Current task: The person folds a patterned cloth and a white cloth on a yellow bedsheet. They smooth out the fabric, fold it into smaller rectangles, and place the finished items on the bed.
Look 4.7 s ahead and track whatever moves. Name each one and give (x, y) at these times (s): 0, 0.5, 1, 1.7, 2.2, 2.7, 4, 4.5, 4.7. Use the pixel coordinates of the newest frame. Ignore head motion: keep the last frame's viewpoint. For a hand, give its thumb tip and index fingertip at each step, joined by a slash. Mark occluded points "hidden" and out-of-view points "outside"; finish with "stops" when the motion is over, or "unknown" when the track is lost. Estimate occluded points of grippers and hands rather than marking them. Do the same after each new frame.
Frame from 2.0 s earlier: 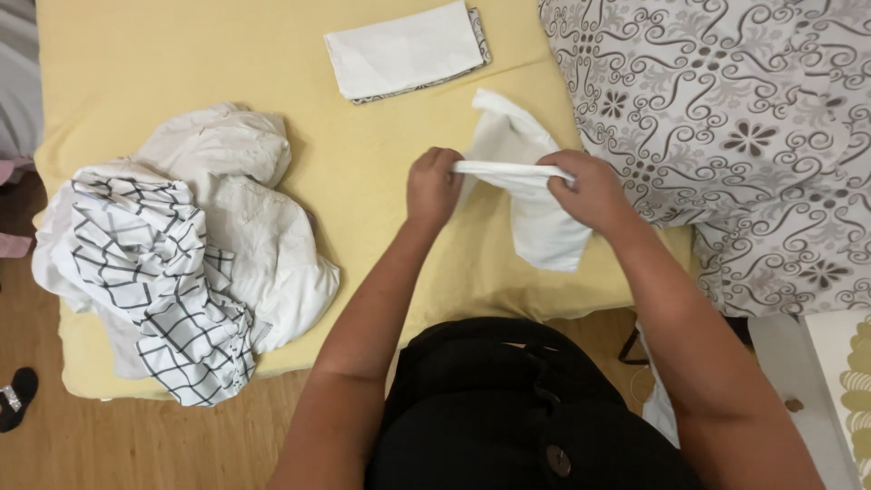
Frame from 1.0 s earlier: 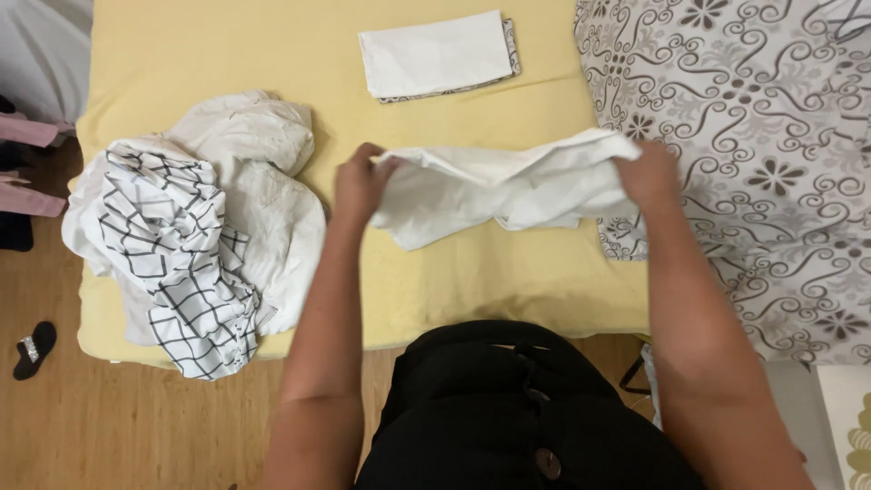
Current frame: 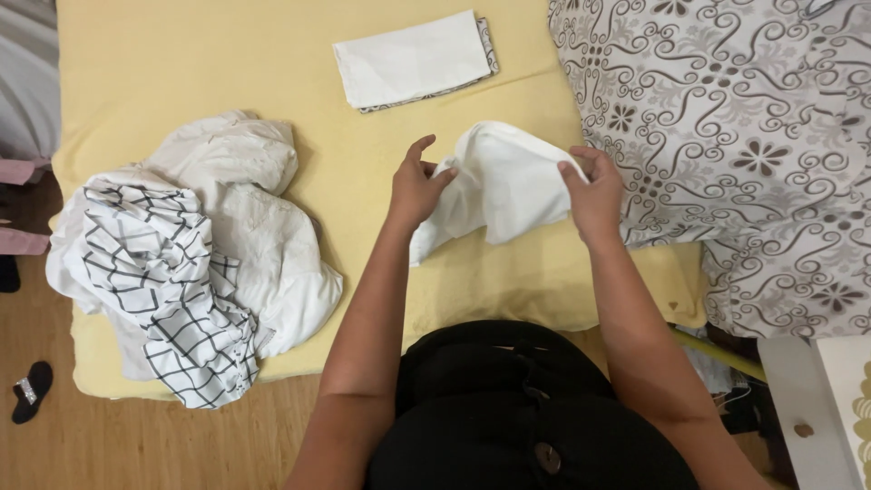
white cloth: (501, 184) (483, 209) (478, 195) (489, 201) (489, 202) (490, 202) (508, 161) (514, 164) (515, 161)
left hand: (458, 176)/(433, 138) (470, 199)/(469, 172) (448, 168)/(444, 177) (488, 188)/(484, 184) (486, 188)/(484, 184) (491, 188)/(487, 187) (475, 167)/(462, 149) (525, 196)/(499, 166) (513, 182)/(486, 162)
right hand: (555, 166)/(561, 152) (511, 191)/(510, 186) (507, 195)/(517, 165) (499, 187)/(510, 161) (497, 192)/(506, 165) (501, 186)/(511, 166) (548, 98)/(561, 92) (533, 108)/(546, 103) (542, 103)/(555, 100)

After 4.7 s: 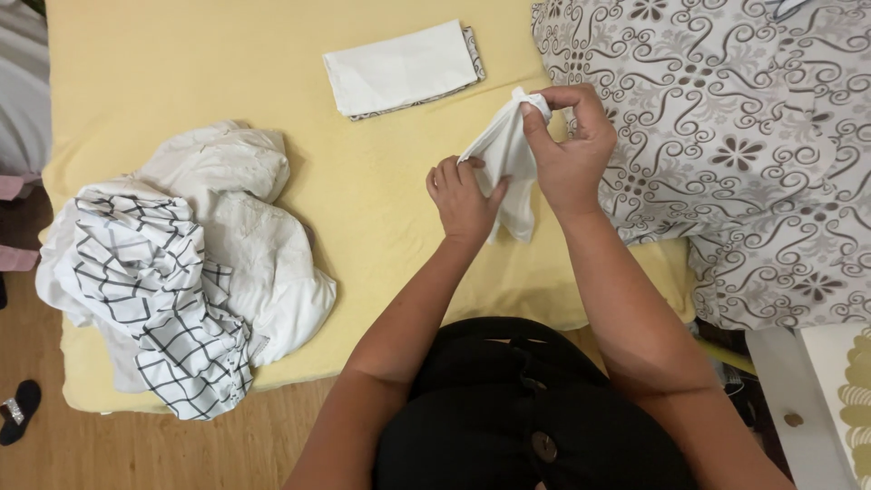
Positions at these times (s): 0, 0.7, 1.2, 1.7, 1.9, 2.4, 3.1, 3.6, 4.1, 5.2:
white cloth: (506, 163) (483, 197) (487, 218) (517, 153) (506, 162) (466, 223) (482, 206) (483, 218) (478, 193) (486, 200)
left hand: (506, 184)/(478, 165) (477, 167)/(469, 167) (494, 183)/(475, 145) (463, 194)/(452, 193) (469, 174)/(463, 183) (466, 168)/(468, 165) (436, 163)/(430, 137) (478, 178)/(459, 138) (373, 168)/(372, 148) (396, 183)/(398, 180)
right hand: (529, 106)/(543, 102) (530, 166)/(523, 132) (486, 199)/(485, 179) (567, 135)/(566, 118) (522, 166)/(524, 140) (457, 218)/(474, 203) (519, 166)/(521, 169) (482, 181)/(483, 176) (557, 142)/(553, 138) (543, 189)/(545, 170)

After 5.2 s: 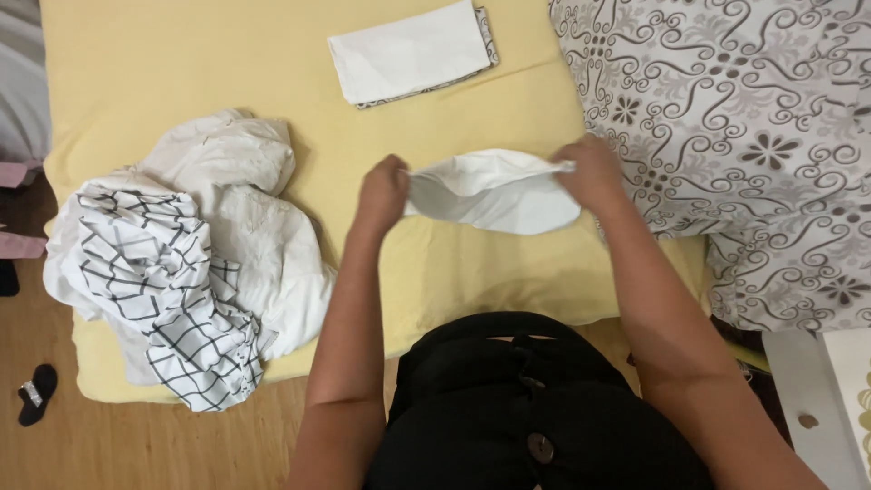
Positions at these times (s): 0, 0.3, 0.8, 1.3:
white cloth: (493, 191) (511, 201) (505, 184) (540, 164)
left hand: (400, 172)/(403, 169) (470, 170)/(471, 145) (467, 183)/(462, 172) (436, 183)/(434, 180)
right hand: (552, 179)/(555, 160) (478, 182)/(475, 154) (501, 144)/(509, 138) (599, 99)/(609, 97)

